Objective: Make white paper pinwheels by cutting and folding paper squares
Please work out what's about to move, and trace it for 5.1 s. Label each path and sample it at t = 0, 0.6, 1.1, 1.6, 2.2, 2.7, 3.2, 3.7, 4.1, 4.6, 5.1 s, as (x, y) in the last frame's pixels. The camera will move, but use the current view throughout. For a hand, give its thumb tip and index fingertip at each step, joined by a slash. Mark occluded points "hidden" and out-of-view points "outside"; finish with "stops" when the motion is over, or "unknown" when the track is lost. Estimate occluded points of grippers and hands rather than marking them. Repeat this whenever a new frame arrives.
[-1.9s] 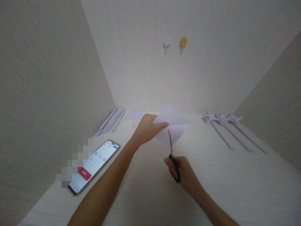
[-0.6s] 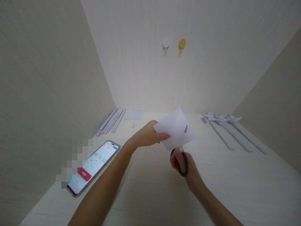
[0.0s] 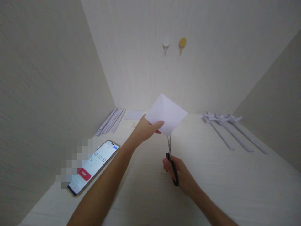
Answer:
left hand: (164, 122)/(164, 122) (168, 126)/(167, 126) stops
right hand: (163, 158)/(167, 169) (163, 157)/(168, 168) (163, 156)/(168, 168) (163, 156)/(169, 168) (164, 156)/(168, 168) (164, 156)/(169, 169) (164, 156)/(171, 170) (164, 156)/(172, 171) stops

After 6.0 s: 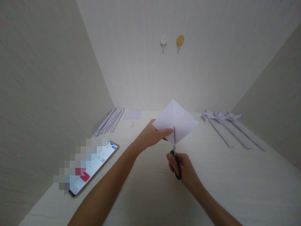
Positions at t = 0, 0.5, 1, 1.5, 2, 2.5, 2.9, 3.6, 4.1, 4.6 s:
creased white paper square: (174, 122) (175, 122) (174, 122) (170, 124) (174, 122) (176, 113) stops
left hand: (173, 130)/(172, 130) (173, 131)/(172, 130) (173, 131)/(172, 130) (162, 122)/(159, 123) (167, 128)/(167, 127) (172, 120)/(171, 120) (173, 122)/(172, 122) stops

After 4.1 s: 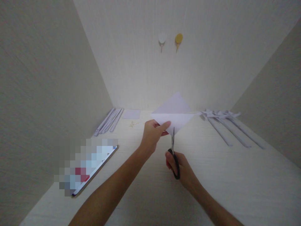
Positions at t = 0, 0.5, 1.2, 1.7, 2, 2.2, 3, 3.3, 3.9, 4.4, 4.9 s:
creased white paper square: (175, 114) (175, 114) (175, 113) (175, 113) (175, 114) (178, 116) (180, 118) (180, 118) (176, 119) stops
left hand: (172, 122)/(171, 122) (172, 122)/(171, 122) (172, 122)/(171, 122) (172, 122)/(172, 122) (173, 122)/(172, 123) (175, 124)/(174, 124) (177, 127)/(176, 127) (177, 127)/(177, 127) (172, 124)/(169, 120) (165, 122)/(161, 123) (169, 122)/(169, 121)
right hand: (164, 152)/(170, 166) (165, 152)/(171, 167) (164, 152)/(171, 169) (164, 152)/(172, 168) (165, 151)/(172, 169) (166, 150)/(172, 168) (168, 149)/(174, 167) (167, 149)/(175, 167) (167, 150)/(175, 167) (168, 150)/(174, 169) (169, 147)/(169, 167)

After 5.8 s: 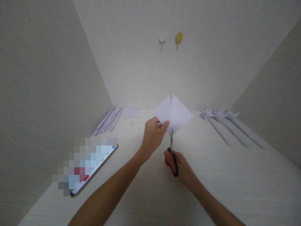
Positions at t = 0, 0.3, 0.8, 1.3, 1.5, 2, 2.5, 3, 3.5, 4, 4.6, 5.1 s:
creased white paper square: (172, 114) (172, 114) (172, 114) (171, 114) (171, 114) (172, 114) (171, 114) (173, 114) (177, 117) stops
black-handled scissors: (172, 151) (172, 151) (172, 151) (172, 150) (173, 150) (173, 150) (173, 150) (174, 149) (176, 148) stops
left hand: (170, 121)/(169, 123) (170, 121)/(169, 123) (170, 121)/(169, 124) (170, 122)/(168, 123) (169, 121)/(169, 124) (170, 121)/(169, 124) (170, 121)/(169, 124) (172, 122)/(171, 122) (175, 125)/(174, 125) stops
right hand: (164, 151)/(167, 164) (164, 151)/(168, 164) (164, 151)/(168, 164) (164, 150)/(170, 165) (164, 150)/(171, 165) (165, 151)/(172, 166) (165, 151)/(173, 165) stops

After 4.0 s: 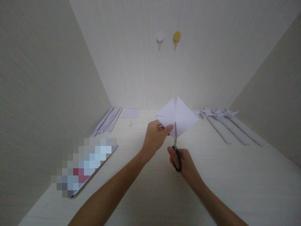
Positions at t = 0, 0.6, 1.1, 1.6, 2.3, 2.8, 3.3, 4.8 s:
creased white paper square: (177, 117) (177, 117) (177, 118) (178, 118) (170, 120) (161, 137) (156, 146) (158, 138)
black-handled scissors: (176, 147) (176, 147) (176, 147) (176, 147) (188, 143) (180, 145) (179, 144) (176, 146)
left hand: (175, 125)/(174, 124) (175, 125)/(174, 124) (174, 126)/(174, 125) (175, 126)/(175, 125) (166, 125)/(167, 122) (165, 144)/(165, 144) (166, 150)/(165, 156) (162, 146)/(159, 155)
right hand: (167, 147)/(174, 164) (167, 147)/(174, 165) (167, 147)/(175, 165) (166, 147)/(172, 165) (176, 140)/(172, 147) (168, 146)/(172, 155) (168, 145)/(171, 153) (164, 149)/(167, 155)

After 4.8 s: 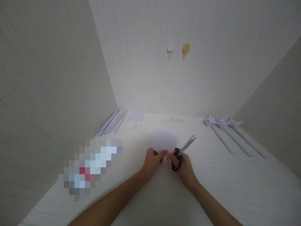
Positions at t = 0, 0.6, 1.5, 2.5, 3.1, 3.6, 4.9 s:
creased white paper square: (164, 142) (160, 143) (157, 142) (158, 141) (160, 142) (147, 136) (145, 136)
black-handled scissors: (181, 152) (179, 154) (179, 154) (182, 153) (182, 152) (176, 157) (168, 165)
left hand: (167, 150)/(164, 160) (165, 148)/(163, 153) (164, 148)/(164, 147) (166, 150)/(165, 150) (166, 150)/(166, 151) (155, 139)/(156, 142) (154, 139)/(156, 142)
right hand: (169, 153)/(171, 160) (164, 157)/(167, 161) (164, 159)/(167, 159) (167, 155)/(170, 158) (168, 153)/(168, 158) (169, 155)/(174, 177) (161, 166)/(172, 183)

